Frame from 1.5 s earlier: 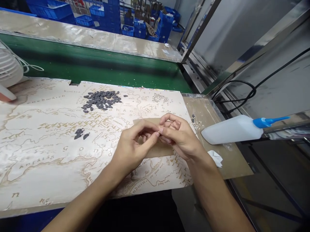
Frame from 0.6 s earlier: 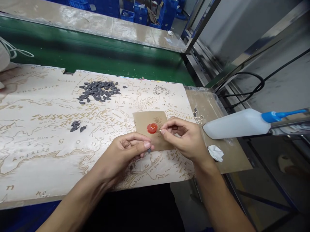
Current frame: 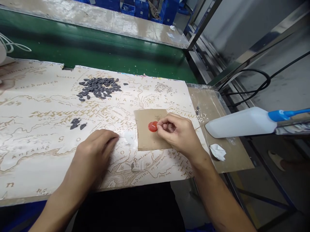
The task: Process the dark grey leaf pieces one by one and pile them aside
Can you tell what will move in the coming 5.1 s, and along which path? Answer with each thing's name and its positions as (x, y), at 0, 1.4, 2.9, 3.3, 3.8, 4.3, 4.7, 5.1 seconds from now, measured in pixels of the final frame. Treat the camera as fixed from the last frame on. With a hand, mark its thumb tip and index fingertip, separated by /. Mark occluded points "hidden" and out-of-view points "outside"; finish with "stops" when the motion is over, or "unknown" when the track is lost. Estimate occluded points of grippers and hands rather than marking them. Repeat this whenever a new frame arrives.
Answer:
dark grey leaf piece: hidden (130, 144) (145, 148) (145, 150) (144, 150) (111, 128) (92, 122) hidden
tiny metal pin: (156, 126) (149, 145) (147, 147) (147, 148) (146, 147) hidden hidden hidden
left hand: (116, 138)/(118, 139) (129, 145)/(129, 145) (153, 153)/(143, 146) (153, 153)/(143, 148) (153, 152)/(141, 146) (110, 132)/(111, 131) (92, 127)/(92, 127) (104, 101)/(106, 97)
right hand: (160, 127)/(158, 129) (148, 146)/(150, 147) (146, 147)/(149, 148) (146, 150)/(148, 150) (145, 147)/(146, 148) (176, 107)/(174, 105) (168, 103)/(164, 104) (168, 105)/(165, 106)

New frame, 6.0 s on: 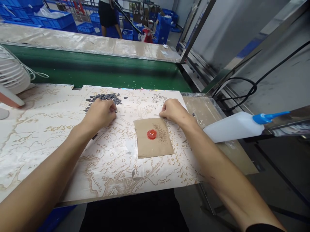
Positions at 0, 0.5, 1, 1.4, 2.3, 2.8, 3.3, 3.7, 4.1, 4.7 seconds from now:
dark grey leaf piece: hidden (135, 130) (141, 154) (138, 155) hidden hidden hidden (136, 151) (137, 149) (148, 147)
tiny metal pin: hidden hidden hidden hidden (150, 111) (150, 151) (152, 158) (155, 134) (155, 134) (158, 147)
left hand: (113, 115)/(116, 113) (138, 131)/(137, 131) (142, 150)/(144, 156) (140, 150)/(139, 154) (142, 145)/(141, 145) (156, 151)/(151, 156) (158, 156)/(153, 161) (139, 152)/(138, 152) (142, 148)/(138, 151) (152, 147)/(150, 148)
right hand: (164, 116)/(162, 116) (169, 109)/(165, 107) (157, 108)/(155, 110) (157, 107)/(153, 106) (152, 111)/(151, 113) (153, 154)/(150, 154) (154, 156)/(159, 156) (159, 133)/(162, 134) (159, 135)/(162, 135) (160, 144)/(170, 144)

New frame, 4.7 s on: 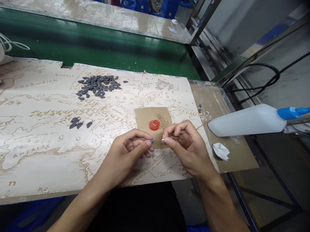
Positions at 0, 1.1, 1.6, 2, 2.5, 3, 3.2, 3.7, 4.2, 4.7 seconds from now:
dark grey leaf piece: (152, 140) (157, 144) (149, 141) (135, 137) (117, 133) (100, 128) stops
tiny metal pin: (162, 140) (158, 142) (151, 140) hidden hidden hidden hidden hidden hidden hidden
tiny metal pin: hidden hidden hidden hidden hidden (156, 123) (157, 129) (156, 135) (166, 123) (157, 124)
right hand: (164, 136)/(176, 137) (158, 141)/(170, 144) (161, 138)/(170, 138) (172, 101)/(172, 98) (165, 100)/(165, 97) (153, 121)/(169, 120) (157, 127)/(170, 125) (156, 135)/(169, 133) (167, 122)/(173, 125) (160, 126)/(161, 127)

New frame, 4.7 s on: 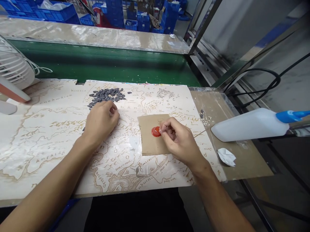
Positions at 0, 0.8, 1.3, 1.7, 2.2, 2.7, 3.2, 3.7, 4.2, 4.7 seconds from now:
dark grey leaf piece: hidden (125, 127) (158, 142) (159, 144) (157, 144) (128, 132) (93, 127) (91, 127) (88, 127) (88, 127)
tiny metal pin: (159, 131) (168, 137) (162, 142) (161, 143) hidden hidden hidden hidden hidden hidden
left hand: (115, 111)/(116, 112) (125, 129)/(123, 129) (161, 145)/(162, 141) (165, 146)/(158, 143) (166, 146)/(157, 145) (127, 133)/(126, 133) (90, 127)/(89, 129) (108, 127)/(105, 125) (139, 129)/(139, 124) (155, 131)/(161, 132)
right hand: (162, 132)/(163, 133) (171, 137)/(174, 139) (164, 140)/(175, 141) (163, 141)/(174, 142) (160, 142)/(172, 146) (177, 130)/(184, 130) (180, 109)/(182, 105) (174, 109)/(172, 105) (166, 109)/(174, 104) (158, 126)/(169, 124)

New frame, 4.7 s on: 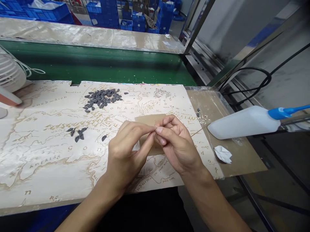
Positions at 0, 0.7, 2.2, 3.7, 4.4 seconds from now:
dark grey leaf piece: hidden hidden (129, 128) (157, 146) (155, 144)
tiny metal pin: (156, 130) (156, 134) (162, 129) (159, 145) (156, 143)
left hand: (152, 132)/(158, 132) (142, 131)/(147, 130) (131, 129)/(130, 126) (160, 144)/(158, 145) (157, 143)/(155, 142)
right hand: (155, 127)/(166, 125) (154, 133)/(166, 130) (163, 132)/(165, 131) (156, 147)/(170, 140) (156, 144)/(166, 144)

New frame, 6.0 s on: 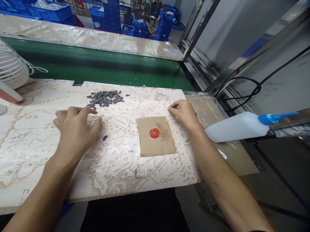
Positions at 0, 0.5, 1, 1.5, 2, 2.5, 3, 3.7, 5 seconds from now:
dark grey leaf piece: hidden hidden hidden hidden hidden hidden hidden (149, 148) (158, 153)
tiny metal pin: hidden hidden (162, 137) (162, 144) (159, 145) (158, 146) (162, 137) (158, 133) (161, 153)
left hand: (98, 115)/(95, 113) (107, 106)/(109, 106) (113, 111)/(114, 112) (169, 145)/(165, 144) (167, 149)/(159, 146) (162, 147)/(159, 148) (162, 153)/(158, 150) (154, 150)/(150, 154) (161, 152)/(160, 152)
right hand: (170, 109)/(169, 110) (165, 110)/(168, 111) (161, 136)/(162, 136) (162, 143)/(161, 144) (157, 147)/(159, 144) (156, 148)/(159, 148) (162, 137)/(163, 139) (162, 135)/(161, 138) (159, 153)/(161, 153)

